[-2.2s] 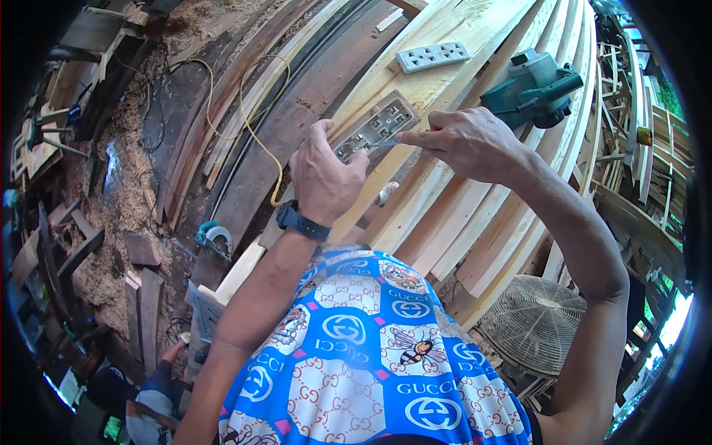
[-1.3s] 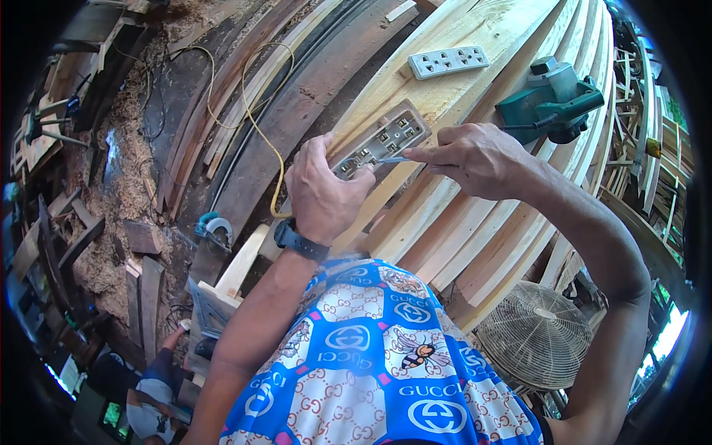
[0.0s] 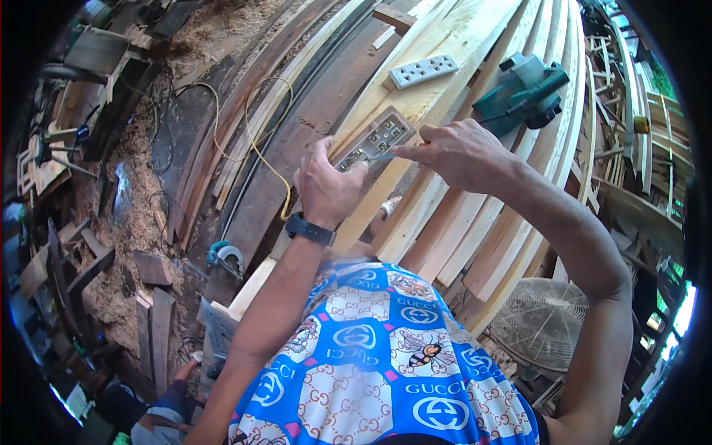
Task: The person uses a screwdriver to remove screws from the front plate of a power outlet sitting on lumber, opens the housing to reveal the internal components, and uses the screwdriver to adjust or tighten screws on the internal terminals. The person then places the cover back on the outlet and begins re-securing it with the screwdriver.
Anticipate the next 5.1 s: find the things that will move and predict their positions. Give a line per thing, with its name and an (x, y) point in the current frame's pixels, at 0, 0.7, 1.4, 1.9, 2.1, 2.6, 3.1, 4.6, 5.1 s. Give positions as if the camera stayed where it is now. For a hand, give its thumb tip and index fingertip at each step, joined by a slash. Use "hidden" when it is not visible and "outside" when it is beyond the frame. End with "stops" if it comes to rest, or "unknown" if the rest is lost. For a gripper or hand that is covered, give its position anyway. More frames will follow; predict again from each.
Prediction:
orange-handled screwdriver: (416, 148) (392, 217) (374, 220) (370, 213) (369, 214) (379, 216) (415, 176) (405, 175) (410, 182)
left hand: (360, 164)/(330, 141) (348, 187)/(366, 147) (353, 190)/(375, 148) (351, 194)/(373, 157) (353, 194)/(373, 157) (360, 194)/(372, 141) (352, 177)/(328, 146) (353, 182)/(325, 150) (356, 182)/(326, 151)
right hand: (429, 160)/(399, 147) (382, 220)/(387, 191) (364, 213)/(374, 191) (361, 210)/(374, 189) (358, 210)/(373, 188) (373, 219)/(381, 192) (417, 187)/(404, 169) (412, 176)/(396, 166) (406, 186)/(393, 174)

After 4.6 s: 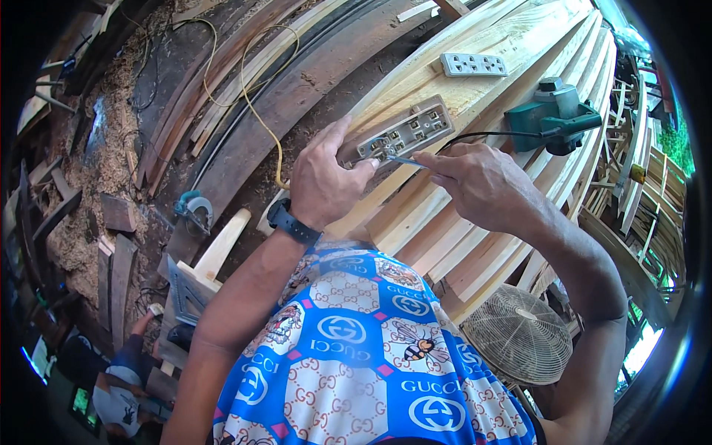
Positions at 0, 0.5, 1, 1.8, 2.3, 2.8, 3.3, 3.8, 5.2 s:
orange-handled screwdriver: (432, 168) (436, 178) (434, 187) (433, 183) (427, 202) (391, 196) (389, 195) (400, 182) (411, 206)
left hand: (370, 160)/(342, 116) (372, 162)/(343, 117) (375, 165)/(343, 119) (368, 168)/(342, 121) (364, 172)/(353, 112) (372, 167)/(376, 131) stops
right hand: (441, 172)/(423, 155) (433, 182)/(416, 163) (426, 189)/(412, 164) (425, 186)/(400, 165) (414, 209)/(410, 175) (380, 215)/(392, 176) (381, 211)/(392, 177) (398, 208)/(398, 169) (401, 220)/(412, 186)

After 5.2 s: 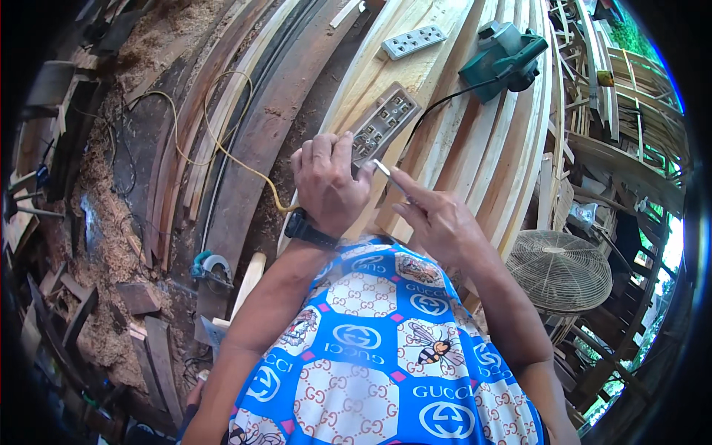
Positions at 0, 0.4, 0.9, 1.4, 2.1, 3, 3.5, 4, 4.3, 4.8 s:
orange-handled screwdriver: (405, 191) (447, 215) (407, 192) (382, 197) (373, 200) (392, 210) (447, 177) (419, 194) (420, 191) (412, 194)
white outlet cover plate: (414, 42) (414, 42) (414, 42) (414, 42) (414, 42) (414, 42) (414, 42) (397, 36) (397, 47) (361, 117)
outlet base on wooden block with yellow cord: (378, 127) (375, 129) (367, 128) (372, 131) (375, 127) (381, 127) (410, 132) stops
left hand: (363, 164)/(349, 135) (352, 173)/(330, 136) (349, 164)/(333, 143) (359, 164)/(340, 148) (373, 165)/(341, 151) (362, 165)/(337, 144) (362, 110)/(343, 88) (387, 56)/(367, 37) (378, 66)/(357, 45) (345, 145)/(326, 123)
right hand: (400, 207)/(399, 173) (441, 226)/(446, 194) (413, 208)/(404, 169) (380, 209)/(374, 171) (369, 211)/(372, 171) (387, 225)/(388, 183) (442, 189)/(445, 174) (417, 209)/(419, 191) (418, 205)/(418, 188) (412, 208)/(411, 191)

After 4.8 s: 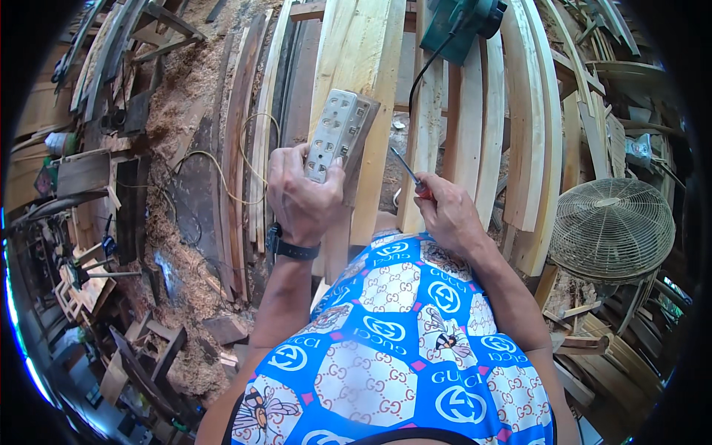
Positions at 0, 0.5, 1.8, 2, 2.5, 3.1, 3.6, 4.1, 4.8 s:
orange-handled screwdriver: (419, 184) hidden (418, 188) (421, 186) (427, 110) (352, 64) (355, 63) (353, 65) (335, 46)
white outlet cover plate: (330, 135) (337, 135) (345, 134) (344, 131) (346, 105) (335, 133) stops
left hand: (332, 161)/(308, 149) (336, 162)/(314, 150) (352, 149)/(327, 125) (351, 146)/(329, 124) (354, 110)/(330, 89) (359, 82)/(358, 59) stops

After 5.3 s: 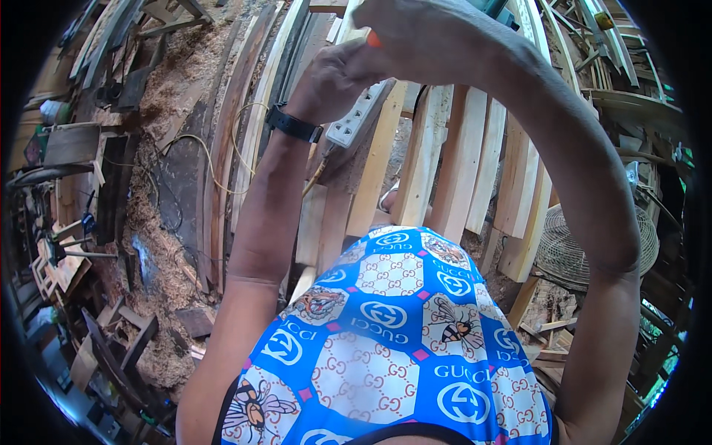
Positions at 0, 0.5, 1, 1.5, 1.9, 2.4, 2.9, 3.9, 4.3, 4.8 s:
orange-handled screwdriver: (374, 40) (384, 43) (393, 56) (412, 63) (421, 66) (425, 70) (429, 79) (450, 84) (439, 77) (439, 71)
white outlet cover plate: (354, 116) (354, 116) (354, 116) (354, 116) (354, 116) (372, 98) (381, 97) (387, 100) (384, 97) (379, 98)
outlet base on wooden block with yellow cord: (356, 140) (356, 140) (356, 140) (356, 140) (356, 140) (366, 153) (383, 105) (390, 107) (386, 104) (380, 104)
left hand: (384, 72)/(392, 54) (387, 72)/(394, 54) (400, 72)/(405, 55) (415, 70)/(420, 56) (423, 75)/(429, 61) (403, 112)/(381, 69) (406, 125)/(384, 84) (418, 130)/(388, 88) (414, 128)/(383, 89) (405, 122)/(372, 85)
right hand: (383, 42)/(410, 49) (375, 53)/(395, 44) (393, 63)/(401, 39) (421, 60)/(424, 47) (434, 69)/(436, 51) (446, 70)/(424, 60) (445, 88)/(444, 79) (472, 94)/(462, 89) (480, 86)/(440, 70) (451, 77)/(450, 68)

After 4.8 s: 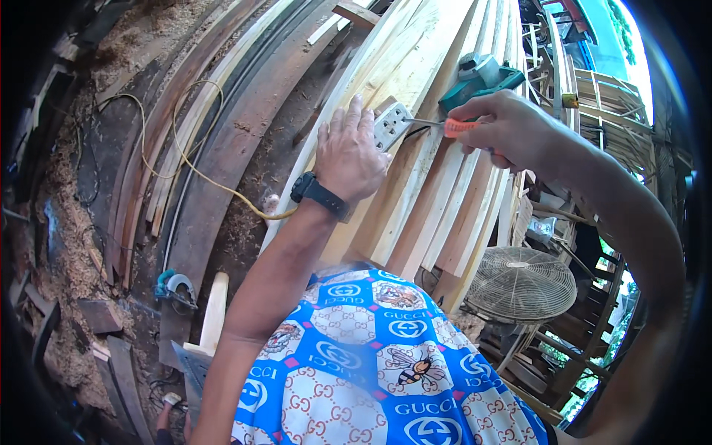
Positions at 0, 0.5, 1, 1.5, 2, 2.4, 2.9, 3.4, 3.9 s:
orange-handled screwdriver: (449, 127) (420, 146) (419, 145) (418, 143) (417, 140) (413, 146) (420, 142) (427, 136) (418, 125)
outlet base on wooden block with yellow cord: (383, 137) (374, 132) (370, 129) stops
left hand: (382, 157)/(362, 109) (369, 163)/(357, 134) (371, 159)/(365, 134) (371, 158)/(366, 134) (372, 158)/(367, 134) (373, 157)/(367, 133) (379, 152)/(372, 128) (384, 146)/(374, 122) (387, 144)/(377, 120)
right hand: (463, 139)/(457, 126) (449, 152)/(429, 138) (450, 150)/(431, 138) (447, 146)/(431, 135) (448, 145)/(432, 139) (439, 159)/(434, 148) (452, 153)/(435, 134) (449, 138)/(445, 115) (443, 137)/(428, 111)

